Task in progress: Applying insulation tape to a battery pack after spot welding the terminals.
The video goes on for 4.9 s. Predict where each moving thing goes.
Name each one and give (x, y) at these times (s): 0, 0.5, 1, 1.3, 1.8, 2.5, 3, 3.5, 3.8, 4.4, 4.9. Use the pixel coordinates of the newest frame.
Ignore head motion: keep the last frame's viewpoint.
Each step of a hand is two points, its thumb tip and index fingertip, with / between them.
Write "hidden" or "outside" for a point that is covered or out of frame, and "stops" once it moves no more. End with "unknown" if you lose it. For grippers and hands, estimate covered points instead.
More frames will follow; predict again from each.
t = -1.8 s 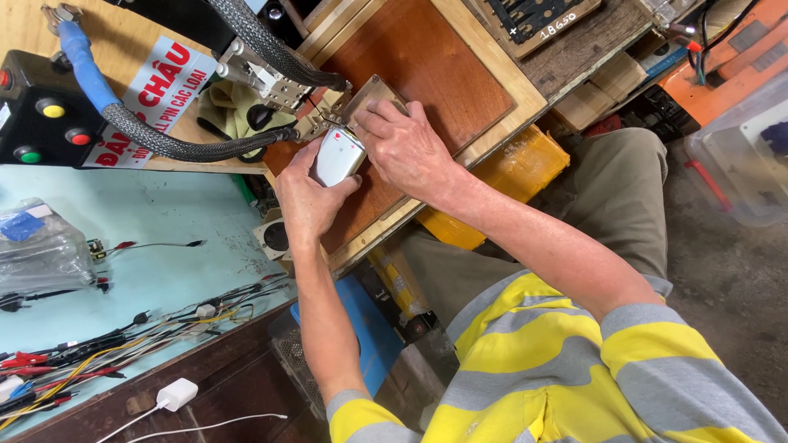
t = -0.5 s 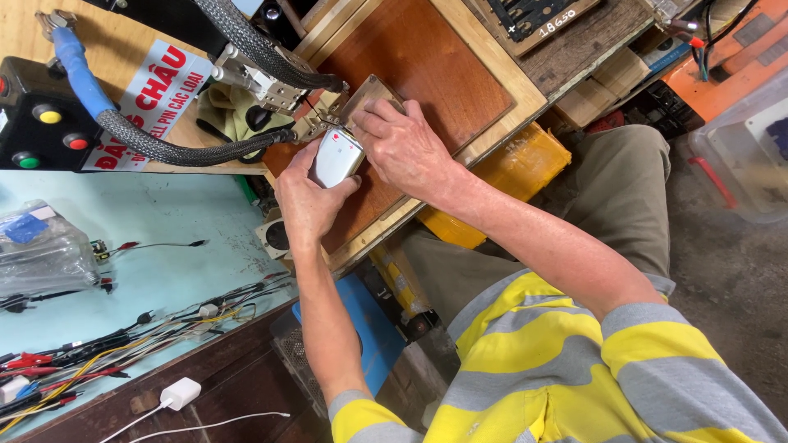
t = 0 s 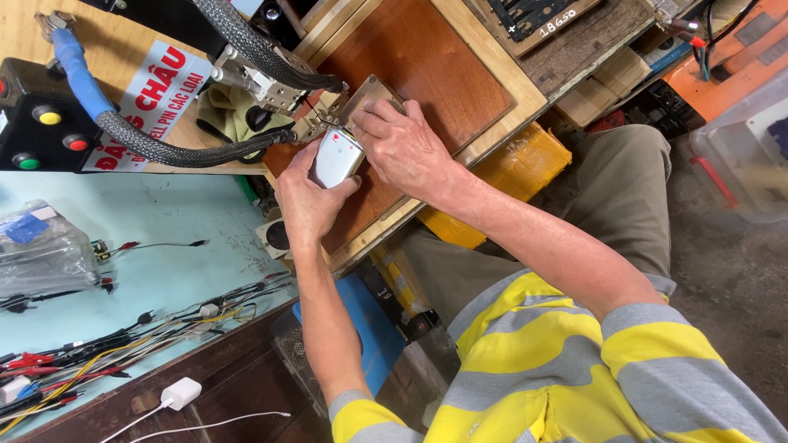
silver battery pack with yellow edges: (337, 159) (338, 158) (338, 159) (338, 160) (344, 171) (358, 234) (403, 284) (419, 295) (423, 299) (408, 277) (403, 273)
left hand: (359, 182)/(325, 141) (361, 182)/(326, 143) (361, 182)/(326, 143) (361, 183)/(326, 143) (368, 189)/(328, 154) (384, 237)/(336, 211) (409, 321)/(419, 255) (410, 332)/(437, 271) (398, 330)/(440, 280) (439, 278)/(375, 273) (426, 272)/(378, 272)
right hand: (367, 149)/(363, 143) (368, 148)/(362, 141) (368, 149)/(361, 140) (367, 148)/(364, 143) (364, 151)/(359, 138) (387, 222)/(379, 202) (422, 239)/(409, 236) (428, 285)/(407, 267) (426, 290)/(420, 278) (412, 277)/(412, 256) (406, 270)/(402, 249)

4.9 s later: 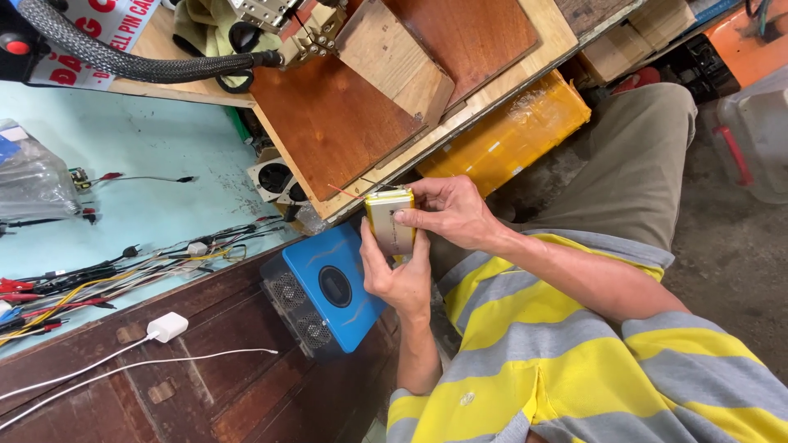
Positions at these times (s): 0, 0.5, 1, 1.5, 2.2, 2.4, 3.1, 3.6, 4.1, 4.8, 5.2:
silver battery pack with yellow edges: (392, 223) (392, 220) (376, 228) (380, 232) (383, 231) (384, 229) (384, 227) (350, 196) (306, 100) (306, 90) (309, 86)
wooden block: (394, 63) (394, 63) (394, 63) (394, 63) (394, 63) (394, 63) (394, 63) (394, 63) (387, 56) (385, 50) (387, 48)
left hand: (416, 223)/(365, 219) (412, 219)/(364, 214) (379, 229)/(344, 219) (378, 235)/(350, 223) (378, 238)/(351, 221) (379, 237)/(353, 219) (378, 238)/(353, 217) (362, 213)/(324, 184) (327, 121)/(279, 84) (324, 114)/(278, 72) (325, 112)/(280, 71)
right hand: (394, 219)/(393, 197) (395, 217)/(393, 195) (413, 209)/(403, 197) (416, 210)/(410, 207) (420, 215)/(410, 208) (420, 213)/(413, 207) (423, 214)/(413, 207) (436, 178)/(421, 159) (404, 108)/(421, 43) (399, 101)/(417, 31) (397, 102)/(420, 31)

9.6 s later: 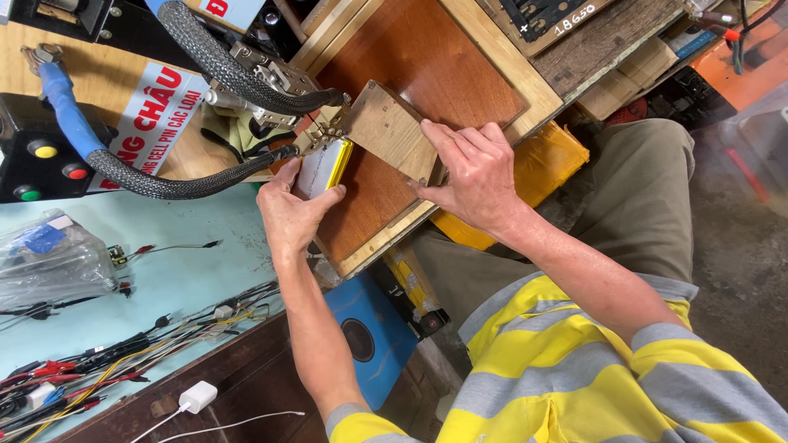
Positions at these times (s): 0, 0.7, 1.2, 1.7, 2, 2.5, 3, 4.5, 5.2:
silver battery pack with yellow edges: (324, 169) (326, 168) (344, 229) (401, 305) (415, 313) (421, 309) (429, 307) (450, 318) (457, 319)
wooden block: (390, 132) (392, 133) (399, 134) (434, 172) stops
left hand: (340, 191)/(298, 162) (340, 193)/(302, 162) (359, 249)/(321, 221) (410, 321)/(378, 296) (420, 326)/(389, 302) (420, 321)/(395, 301) (426, 317)/(405, 298) (455, 331)/(432, 298) (453, 330)/(438, 301)
right hand: (403, 183)/(423, 126) (405, 180)/(424, 126) (415, 184)/(435, 127) (443, 271)/(440, 271) (443, 291)/(442, 287) (456, 283)/(447, 284) (460, 282)/(451, 282) (471, 263)/(450, 261) (472, 281)/(468, 281)

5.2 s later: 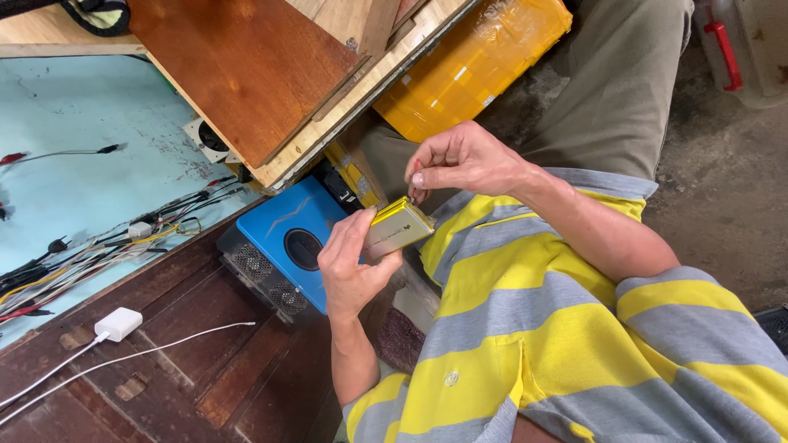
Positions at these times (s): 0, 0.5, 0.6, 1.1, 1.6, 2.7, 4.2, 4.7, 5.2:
silver battery pack with yellow edges: (396, 229) (398, 237) (397, 238) (403, 244) (402, 245) (403, 227) (429, 199) (461, 176) (523, 173)
wooden block: (350, 15) (350, 15) (350, 15) (350, 15) (350, 15) (350, 15) (350, 15) (350, 15) outside
left hand: (394, 240)/(374, 209) (404, 254)/(389, 213) (405, 260)/(393, 217) (405, 285)/(423, 229) (398, 286)/(426, 232) (402, 243)/(385, 205) (447, 221)/(398, 189) (447, 220)/(381, 156) (372, 39)/(309, 16)
right hand: (414, 184)/(409, 183) (423, 206)/(410, 195) (424, 209)/(408, 197) (419, 220)/(406, 212) (417, 220)/(408, 218) (421, 204)/(408, 193) (452, 225)/(407, 169) (489, 210)/(455, 140) (548, 207)/(532, 131)

